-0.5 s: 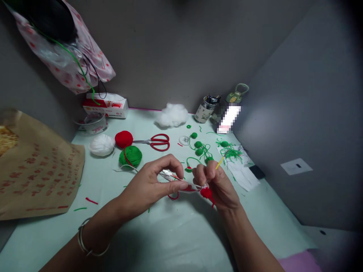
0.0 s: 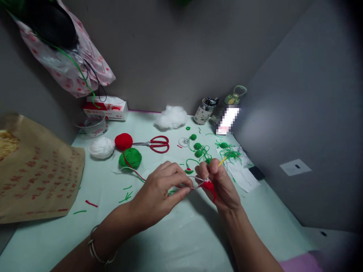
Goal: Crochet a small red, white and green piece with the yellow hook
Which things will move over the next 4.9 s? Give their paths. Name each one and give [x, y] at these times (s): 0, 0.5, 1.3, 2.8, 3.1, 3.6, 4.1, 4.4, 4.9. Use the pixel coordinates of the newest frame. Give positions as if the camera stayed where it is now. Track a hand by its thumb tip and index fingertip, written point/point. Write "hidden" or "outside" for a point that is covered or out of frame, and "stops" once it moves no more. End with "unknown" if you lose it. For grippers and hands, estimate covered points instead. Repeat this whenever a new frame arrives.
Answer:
yellow crochet hook: [221, 162] [221, 162] [218, 166] [228, 174] [228, 177] [237, 195] [236, 204] [234, 201] [238, 197]
small red and white crochet piece: [208, 187] [206, 187] [197, 194] [191, 195] [189, 191] [187, 179] stops
left hand: [189, 188]/[192, 191] [175, 169]/[171, 183] [176, 186]/[180, 199] [184, 174]/[196, 163] [184, 173]/[196, 165] [183, 172]/[191, 161] [183, 172]/[187, 157] [185, 172]/[187, 158] [186, 171]/[188, 157]
right hand: [218, 167]/[212, 174] [217, 167]/[212, 175] [211, 175]/[207, 181] [210, 183]/[203, 188] [209, 181]/[200, 187] [203, 184]/[194, 184] [203, 185]/[195, 183] [202, 184]/[195, 183] [206, 183]/[198, 185]

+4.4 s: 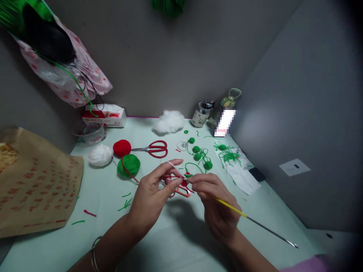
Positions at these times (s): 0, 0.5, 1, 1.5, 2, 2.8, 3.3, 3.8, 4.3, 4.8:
yellow crochet hook: [230, 206] [234, 202] [236, 205] [234, 211] [232, 223] [232, 210] [232, 209] [230, 219] [225, 226] [220, 232]
small red and white crochet piece: [184, 183] [184, 185] [184, 187] [185, 186] [186, 184] [188, 187] stops
left hand: [182, 177]/[183, 163] [182, 177]/[184, 163] [182, 177]/[183, 163] [184, 179]/[184, 165] [188, 180]/[183, 163] [183, 173]/[192, 169] [188, 177]/[188, 166] [190, 183]/[189, 166] [189, 179]/[187, 166] [192, 185]/[192, 169]
right hand: [199, 190]/[191, 189] [203, 188]/[194, 191] [204, 192]/[195, 194] [201, 193]/[192, 193] [200, 194]/[190, 191] [203, 192]/[192, 191] [202, 190]/[192, 189] [199, 193]/[189, 191] [197, 195]/[188, 192] [194, 201]/[188, 194]

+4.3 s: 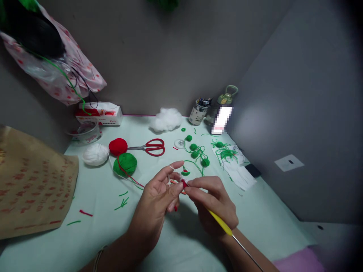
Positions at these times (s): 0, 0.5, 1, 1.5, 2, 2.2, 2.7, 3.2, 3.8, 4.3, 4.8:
yellow crochet hook: [221, 222] [215, 228] [216, 226] [212, 233] [227, 203] [229, 197] [225, 176] [228, 179] [226, 186] [224, 174] [225, 175]
left hand: [185, 177]/[184, 163] [188, 182]/[188, 166] [189, 183]/[185, 163] [191, 183]/[187, 162] [187, 181]/[185, 160] [181, 177]/[182, 159] [177, 179]/[185, 166] [182, 178]/[186, 166] [183, 179]/[181, 159] [181, 177]/[183, 162] [180, 179]/[185, 167]
right hand: [193, 192]/[184, 189] [190, 198]/[184, 191] [193, 194]/[186, 190] [191, 197]/[183, 193] [197, 185]/[190, 182] [199, 184]/[192, 180] [207, 177]/[202, 176] [206, 177]/[200, 177] [200, 181]/[194, 182] [205, 175]/[200, 176] [205, 176]/[200, 177]

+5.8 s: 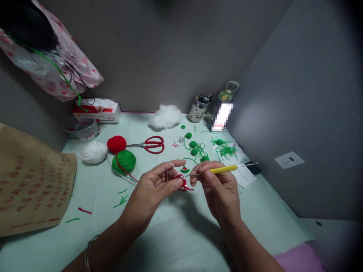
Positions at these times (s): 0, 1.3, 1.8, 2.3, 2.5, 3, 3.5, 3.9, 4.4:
yellow crochet hook: [223, 169] [229, 178] [226, 176] [222, 173] [227, 172] [225, 171] [218, 172] [220, 167] [216, 175]
right hand: [205, 171]/[199, 172] [206, 175]/[200, 176] [204, 175]/[199, 176] [202, 174]/[198, 175] [206, 171]/[202, 172] [206, 171]/[201, 172] [199, 172]/[195, 173] [203, 169]/[199, 170] [196, 175]/[192, 174]

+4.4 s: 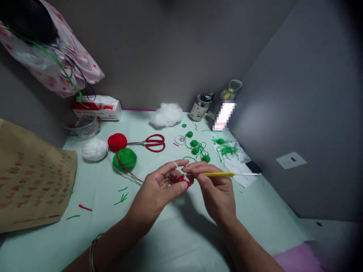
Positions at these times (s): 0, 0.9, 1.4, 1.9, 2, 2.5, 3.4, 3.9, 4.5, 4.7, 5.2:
yellow crochet hook: [220, 175] [230, 178] [230, 211] [219, 226] [218, 227] [228, 217] [232, 196] [224, 183] [228, 172] [222, 179] [222, 165]
small red and white crochet piece: [184, 181] [181, 181] [180, 179] [179, 180] [179, 179] [181, 179] [179, 179] [184, 180] [179, 179] [184, 182] [177, 178]
left hand: [190, 181]/[189, 161] [183, 174]/[185, 160] [186, 176]/[184, 158] [177, 168]/[180, 158] [176, 169]/[179, 159] [180, 172]/[181, 162] [184, 172]/[184, 159] [189, 177]/[188, 161] [182, 170]/[184, 164] [186, 175]/[187, 162] [183, 174]/[188, 162]
right hand: [198, 174]/[194, 173] [205, 178]/[198, 179] [195, 189]/[185, 185] [191, 192]/[182, 185] [190, 193]/[181, 187] [197, 189]/[186, 188] [202, 184]/[193, 179] [196, 179]/[189, 177] [209, 172]/[202, 171] [199, 176]/[195, 175] [208, 166]/[203, 167]

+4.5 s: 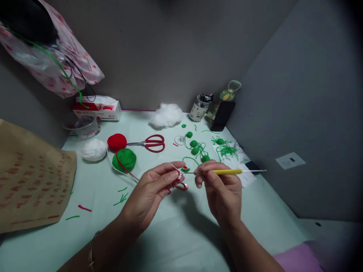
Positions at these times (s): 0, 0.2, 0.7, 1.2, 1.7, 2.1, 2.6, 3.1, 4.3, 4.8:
yellow crochet hook: [227, 172] [221, 179] [222, 165] [220, 174] [232, 170] [227, 175] [226, 176] [233, 179] [231, 187] [232, 198]
left hand: [181, 170]/[184, 164] [185, 175]/[186, 162] [182, 174]/[187, 162] [190, 179]/[185, 161] [185, 172]/[182, 170] [185, 173]/[180, 174] [185, 173]/[180, 176] [185, 173]/[182, 172] [184, 172]/[179, 176] [188, 175]/[187, 168]
right hand: [208, 172]/[201, 171] [199, 176]/[194, 175] [207, 166]/[203, 168] [198, 172]/[193, 170] [210, 167]/[206, 166] [204, 173]/[198, 173] [203, 173]/[198, 173] [208, 173]/[202, 172] [200, 180]/[193, 179] [199, 182]/[194, 179]

